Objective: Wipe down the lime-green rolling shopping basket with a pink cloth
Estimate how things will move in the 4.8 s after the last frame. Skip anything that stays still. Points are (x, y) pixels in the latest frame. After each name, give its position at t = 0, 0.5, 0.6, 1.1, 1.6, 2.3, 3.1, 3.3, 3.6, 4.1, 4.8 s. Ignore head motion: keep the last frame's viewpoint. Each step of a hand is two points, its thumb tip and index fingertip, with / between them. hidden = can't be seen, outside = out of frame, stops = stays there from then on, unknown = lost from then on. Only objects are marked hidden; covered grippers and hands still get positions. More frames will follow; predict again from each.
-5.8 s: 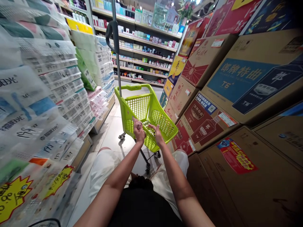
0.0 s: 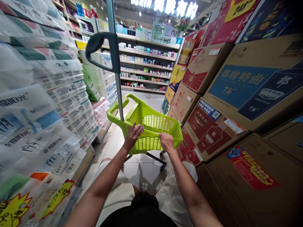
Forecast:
lime-green rolling shopping basket: (148, 127) (144, 129) (143, 129) (142, 133) (142, 135) (138, 146) stops
pink cloth: (138, 129) (125, 129) (123, 127) (104, 116) (111, 113) (129, 108) (143, 109) (149, 110) (131, 110) (145, 108) (142, 111)
left hand: (137, 134)/(142, 129) (126, 134)/(126, 125) (123, 132)/(123, 122) (115, 114)/(119, 113) (120, 112)/(124, 111) (134, 110)/(137, 108) (143, 111)/(146, 110) (148, 111)/(152, 110) (130, 111)/(133, 110) (144, 110)/(147, 107) (145, 116)/(149, 115)
right hand: (160, 134)/(161, 137) (152, 139)/(154, 140) (149, 142)/(152, 140) (140, 152)/(135, 144) (127, 160)/(128, 146) (154, 127)/(156, 124) stops

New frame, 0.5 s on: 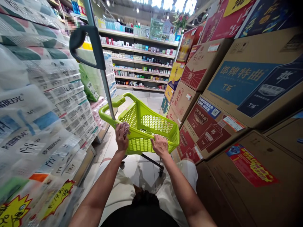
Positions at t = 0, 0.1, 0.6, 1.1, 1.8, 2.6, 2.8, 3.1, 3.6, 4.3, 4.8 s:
lime-green rolling shopping basket: (143, 128) (142, 128) (141, 132) (141, 134) (137, 145) stops
pink cloth: (125, 129) (122, 126) (103, 116) (110, 113) (129, 108) (142, 108) (148, 109) (130, 109) (144, 107) (142, 110) (135, 117)
left hand: (125, 133)/(125, 124) (123, 131)/(122, 121) (114, 114)/(118, 112) (120, 111)/(123, 110) (133, 109)/(136, 107) (142, 110)/(145, 109) (147, 110)/(151, 109) (129, 110)/(132, 109) (143, 109)/(146, 106) (145, 115)/(149, 114) (139, 119)/(143, 118)
right hand: (152, 138)/(154, 139) (148, 141)/(151, 139) (139, 151)/(135, 143) (126, 159)/(127, 145) (154, 126)/(155, 123) stops

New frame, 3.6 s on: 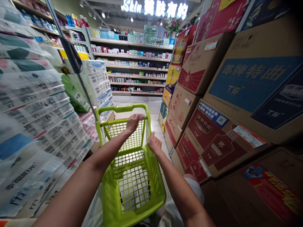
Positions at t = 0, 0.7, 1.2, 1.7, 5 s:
pink cloth: (139, 117) (136, 121) (129, 129) (126, 139) hidden
left hand: (137, 119)/(141, 116) (140, 126)/(144, 124) (134, 130)/(138, 129) (131, 138)/(135, 136) unknown

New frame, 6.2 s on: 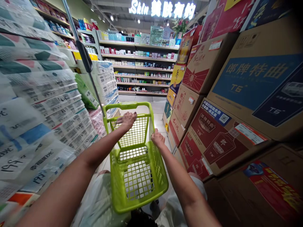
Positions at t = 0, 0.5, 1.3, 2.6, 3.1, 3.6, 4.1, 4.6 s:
lime-green rolling shopping basket: (136, 156) (140, 155) (140, 144) (142, 130) (140, 132) (135, 132) (135, 134) (137, 134)
pink cloth: (124, 119) (108, 127) (118, 131) (128, 138) (131, 139) (134, 140) (109, 133) (119, 140)
left hand: (133, 118)/(133, 118) (107, 131)/(112, 125) (119, 130)/(122, 130) (132, 136)/(137, 134) unknown
right hand: (154, 135)/(154, 132) (156, 133)/(157, 132) (125, 174)/(131, 175) (162, 146)/(163, 152) (165, 148)/(166, 148) (165, 144)/(166, 150) (163, 145)/(165, 151) (158, 150)/(163, 157)

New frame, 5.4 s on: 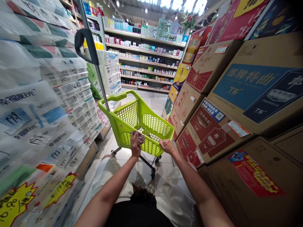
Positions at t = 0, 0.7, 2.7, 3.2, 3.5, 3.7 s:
lime-green rolling shopping basket: (140, 125) hidden (151, 128) stops
pink cloth: (139, 137) (150, 139) (136, 146) (139, 146) (141, 146) (142, 147)
left hand: (137, 140)/(136, 132) (156, 143)/(160, 138) (134, 139)/(129, 139) unknown

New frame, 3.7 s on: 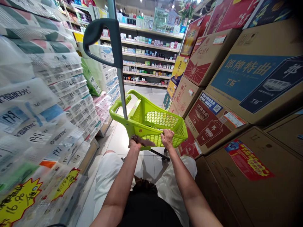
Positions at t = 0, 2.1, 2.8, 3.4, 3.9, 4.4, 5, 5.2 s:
lime-green rolling shopping basket: (150, 122) (154, 125) (158, 123) (158, 122) (157, 122) (156, 124) stops
pink cloth: (142, 141) (132, 131) (133, 117) (134, 115) (129, 117) (130, 113) (132, 105) (131, 108)
left hand: (135, 135)/(133, 137) (135, 134)/(130, 129) (138, 117)/(135, 118) (134, 115)/(134, 112) (132, 115)/(133, 117) unknown
right hand: (162, 134)/(162, 134) (168, 133)/(167, 134) (160, 125)/(159, 125) (151, 123)/(151, 125) (151, 124)/(152, 126) stops

